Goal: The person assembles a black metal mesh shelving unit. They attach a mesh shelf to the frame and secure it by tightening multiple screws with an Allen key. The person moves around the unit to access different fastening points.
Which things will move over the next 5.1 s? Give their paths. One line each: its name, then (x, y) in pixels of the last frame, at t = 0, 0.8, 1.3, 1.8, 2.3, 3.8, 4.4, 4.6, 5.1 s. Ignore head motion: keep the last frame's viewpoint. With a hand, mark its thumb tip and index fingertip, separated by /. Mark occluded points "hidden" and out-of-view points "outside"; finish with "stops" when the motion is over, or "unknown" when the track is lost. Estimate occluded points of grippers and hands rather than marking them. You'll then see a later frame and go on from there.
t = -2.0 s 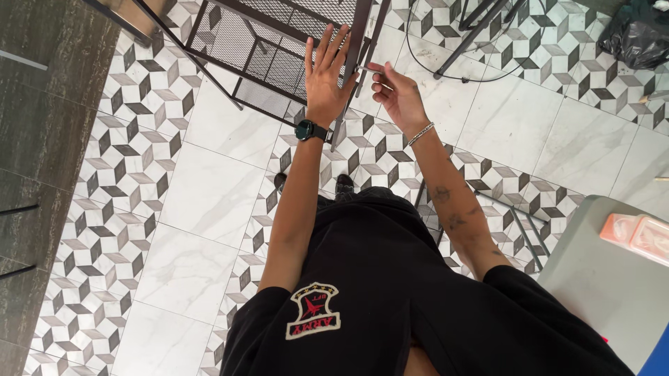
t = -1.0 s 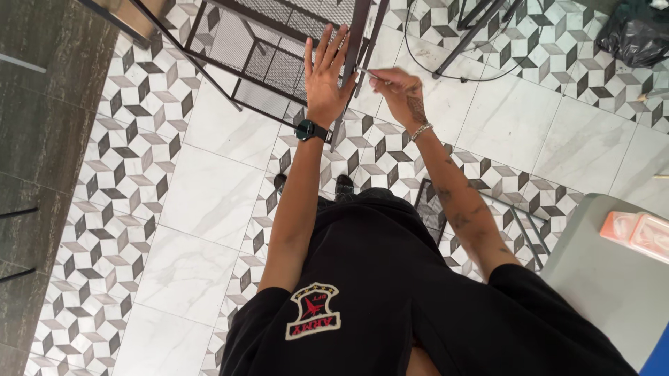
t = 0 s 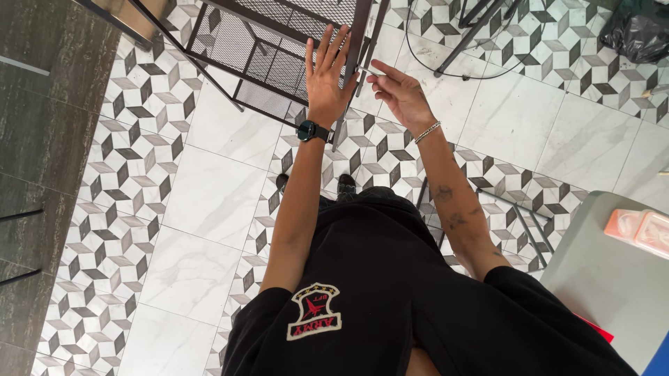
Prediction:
right hand: (383, 77)/(373, 66) (380, 77)/(372, 79) (380, 72)/(371, 67) (376, 80)/(376, 69) (379, 71)/(374, 64) (381, 71)/(372, 70) (389, 65)/(371, 72) (380, 74)/(370, 67) (375, 73)/(369, 77)

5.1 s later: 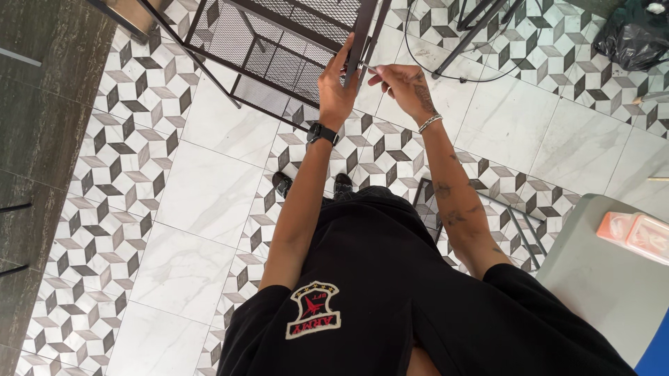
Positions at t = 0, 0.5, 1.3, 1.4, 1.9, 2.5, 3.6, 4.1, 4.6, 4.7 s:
right hand: (378, 70)/(371, 74) (384, 70)/(378, 69) (373, 70)/(368, 65) (371, 68)/(367, 68) (359, 66)/(363, 65) stops

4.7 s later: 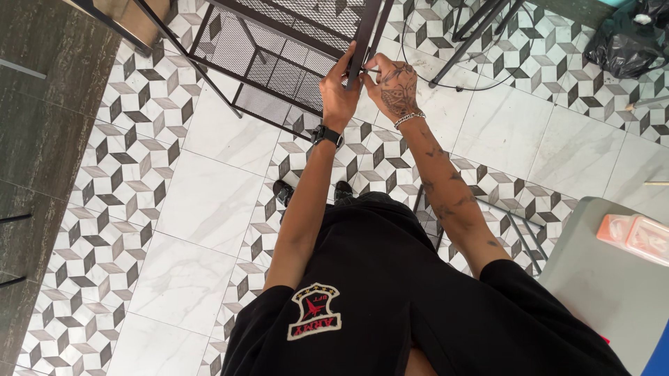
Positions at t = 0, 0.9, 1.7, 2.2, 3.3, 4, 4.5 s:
black metal mesh shelving unit: (290, 57) (290, 56) (288, 45) (288, 45) (291, 48) (265, 84) (266, 66)
silver Allen key: (371, 71) (388, 78) (403, 97) (419, 55) hidden hidden (378, 88)
black screw: (364, 70) (372, 74) (384, 90) hidden hidden hidden hidden
left hand: (360, 77)/(353, 43) (363, 82)/(351, 42) (373, 86)/(382, 82) (394, 73)/(392, 77) (328, 131)/(320, 130) (322, 151)/(315, 152) (333, 83)/(343, 94)
right hand: (361, 77)/(369, 70) (372, 78)/(378, 77) (386, 103)/(394, 89) (416, 60)/(406, 65) (376, 18)/(387, 19) (355, 88)/(365, 74) (375, 89)/(364, 95)

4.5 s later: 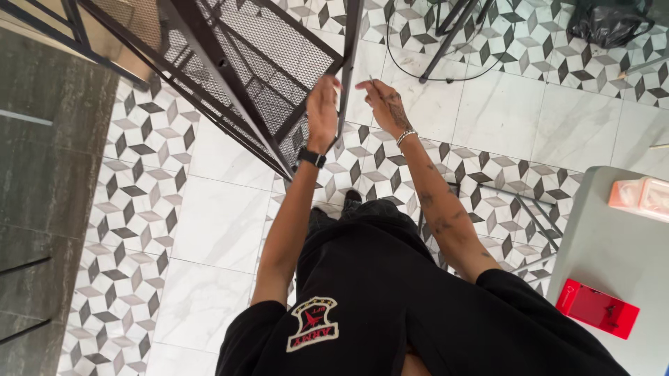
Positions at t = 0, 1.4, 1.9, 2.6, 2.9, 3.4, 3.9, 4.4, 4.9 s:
silver Allen key: (371, 80) (357, 69) stops
left hand: (327, 81)/(339, 90) (352, 77)/(341, 51) stops
right hand: (369, 81)/(359, 89) (360, 73)/(358, 74) (360, 71)/(357, 70) (360, 78)/(355, 69) (363, 84)/(358, 67) (367, 82)/(366, 72) (369, 77)/(355, 86) (373, 75)/(366, 73) (367, 80)/(358, 68)

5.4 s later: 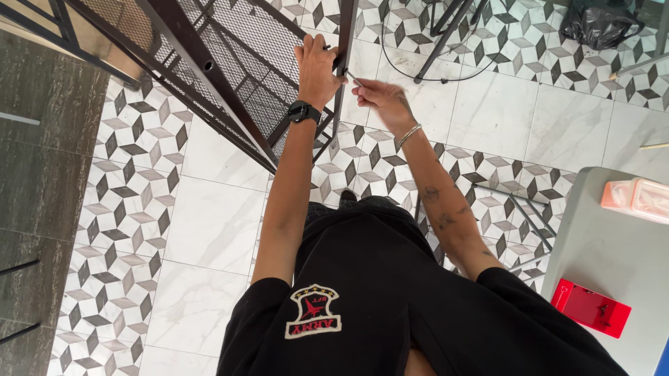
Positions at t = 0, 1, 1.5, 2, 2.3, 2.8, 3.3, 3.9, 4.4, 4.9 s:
left hand: (347, 83)/(338, 57) (330, 76)/(336, 59) (329, 74)/(336, 58) (329, 75)/(335, 61) (331, 72)/(334, 60) stops
right hand: (363, 88)/(357, 81) (359, 87)/(361, 81) (358, 87)/(353, 76) (361, 93)/(359, 78) (361, 89)/(355, 77) (359, 82)/(356, 80) (358, 82)/(353, 78) (353, 93)/(353, 77) (347, 76)/(345, 84) (344, 79)/(348, 76)

